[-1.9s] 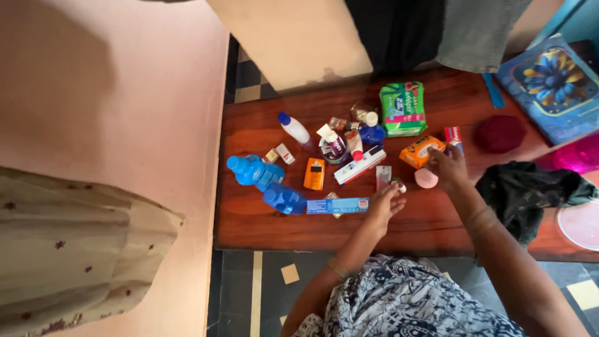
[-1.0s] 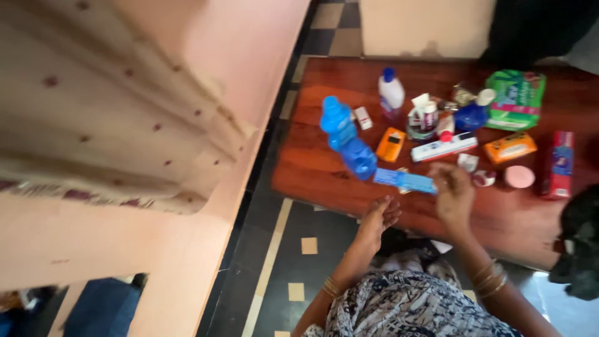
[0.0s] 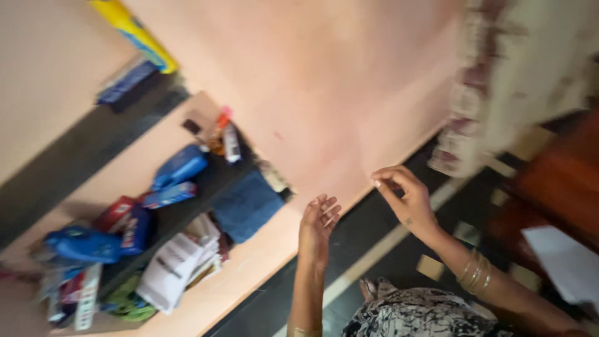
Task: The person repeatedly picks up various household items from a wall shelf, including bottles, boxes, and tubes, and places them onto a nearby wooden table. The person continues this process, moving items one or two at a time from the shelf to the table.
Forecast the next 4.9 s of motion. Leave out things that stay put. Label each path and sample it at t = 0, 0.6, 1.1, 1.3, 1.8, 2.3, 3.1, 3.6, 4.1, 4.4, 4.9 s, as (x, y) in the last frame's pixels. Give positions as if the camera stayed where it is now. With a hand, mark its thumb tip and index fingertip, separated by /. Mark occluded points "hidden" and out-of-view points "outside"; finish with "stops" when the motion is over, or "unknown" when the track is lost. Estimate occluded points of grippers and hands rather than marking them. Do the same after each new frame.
yellow Set Wet spray can: (136, 35) (136, 35) (134, 24) (138, 16) (135, 35) (65, 81) (47, 88) (124, 121) (499, 252) outside outside
dark blue and white packet: (127, 82) (127, 82) (127, 82) (127, 82) (127, 82) (133, 61) (147, 90) (342, 234) outside outside outside
left hand: (315, 204)/(326, 199) (118, 178)/(96, 173) (112, 121)/(78, 105) (116, 121)/(81, 107) (90, 114)/(63, 98) (88, 109)/(49, 98) (82, 113)/(43, 101) (171, 148)/(139, 121) (497, 284)/(490, 243) outside outside
right hand: (379, 184)/(376, 179) (176, 144)/(172, 129) (122, 58)/(122, 18) (141, 55)/(150, 27) (137, 88)/(148, 61) (138, 91)/(123, 62) (159, 112)/(173, 88) (337, 252)/(358, 248) outside outside outside

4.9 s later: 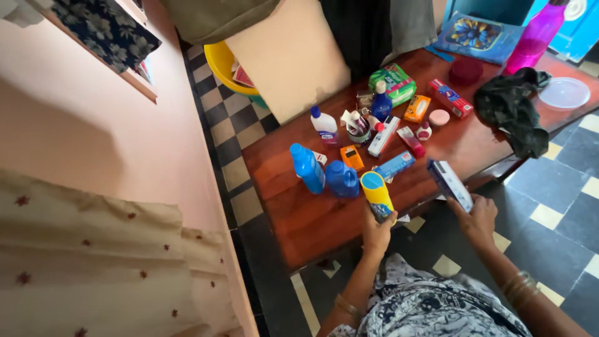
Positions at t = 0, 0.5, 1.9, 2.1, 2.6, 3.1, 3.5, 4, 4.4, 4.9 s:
yellow Set Wet spray can: (377, 196) (377, 166) (387, 143) (386, 132) stops
dark blue and white packet: (451, 185) (455, 155) (445, 139) (452, 128) stops
left hand: (396, 213)/(378, 198) (392, 192)/(376, 182) (394, 171)/(377, 161) (396, 176)/(376, 166) (378, 227)/(359, 220) outside outside outside outside outside
right hand: (450, 200)/(470, 196) (450, 165)/(473, 161) (440, 155)/(448, 144) (431, 154)/(435, 142) (380, 202)/(378, 192) outside outside outside outside outside

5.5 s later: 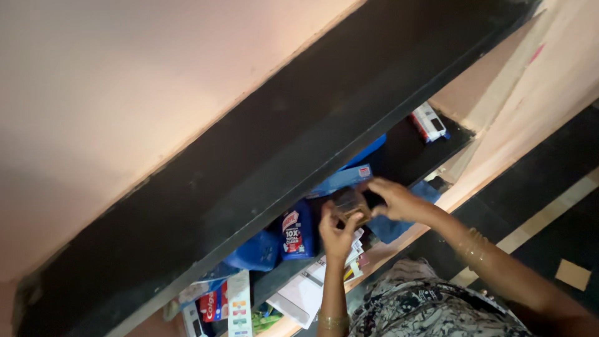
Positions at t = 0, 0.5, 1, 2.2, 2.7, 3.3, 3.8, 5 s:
small amber perfume bottle: (349, 206) (318, 212) (382, 204) outside outside outside outside outside
light blue toothpaste box: (341, 181) (345, 189) (459, 209) outside outside outside outside hidden
left hand: (360, 214)/(341, 199) (326, 215)/(302, 207) (400, 213)/(377, 201) outside outside outside outside outside
right hand: (371, 213)/(362, 187) (363, 201)/(362, 177) (480, 237)/(488, 218) outside outside outside outside outside

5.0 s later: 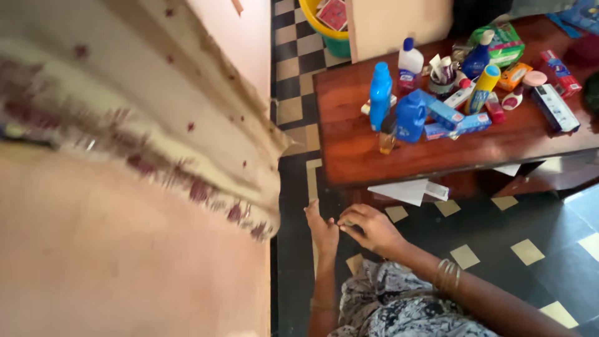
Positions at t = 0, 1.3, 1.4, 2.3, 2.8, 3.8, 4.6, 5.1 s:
left hand: (333, 220)/(316, 201) outside outside outside outside outside outside outside
right hand: (344, 229)/(343, 222) outside outside outside outside outside outside outside

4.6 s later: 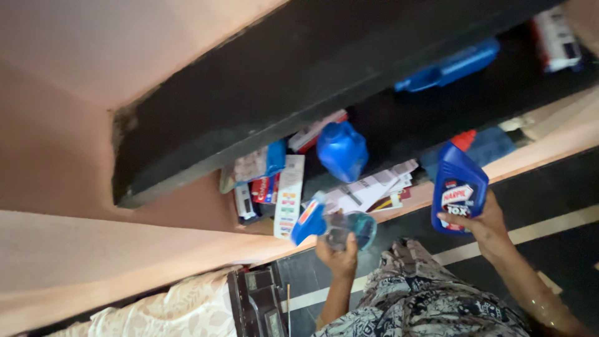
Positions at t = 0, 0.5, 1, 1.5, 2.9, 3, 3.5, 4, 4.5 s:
Harpic bottle with red cap: (459, 187) outside hidden hidden hidden hidden hidden hidden hidden
clear spray bottle with blue trigger: (337, 227) outside outside hidden hidden hidden hidden hidden hidden
left hand: (352, 232)/(334, 221) outside outside outside outside outside outside outside outside
right hand: (443, 218)/(460, 188) outside outside outside unknown

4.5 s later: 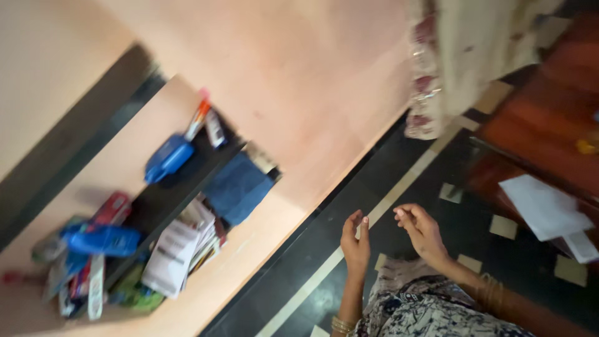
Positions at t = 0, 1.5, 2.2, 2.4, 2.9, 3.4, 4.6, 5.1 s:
blue plastic jug: (105, 241) (105, 241) (123, 252) (138, 240) (229, 208) (362, 212) outside outside
blue plastic jug: (169, 158) (158, 165) (169, 187) (181, 191) (308, 244) (443, 295) outside outside
left hand: (365, 219)/(359, 213) (66, 270)/(51, 277) (102, 255)/(76, 255) (119, 245)/(95, 240) (227, 223)/(208, 201) (370, 233)/(356, 199) (593, 150)/(577, 117) (572, 149)/(558, 135)
right hand: (401, 213)/(397, 211) (134, 201)/(132, 187) (137, 225)/(147, 215) (153, 214)/(166, 209) (306, 236)/(301, 248) (470, 302)/(448, 300) outside outside

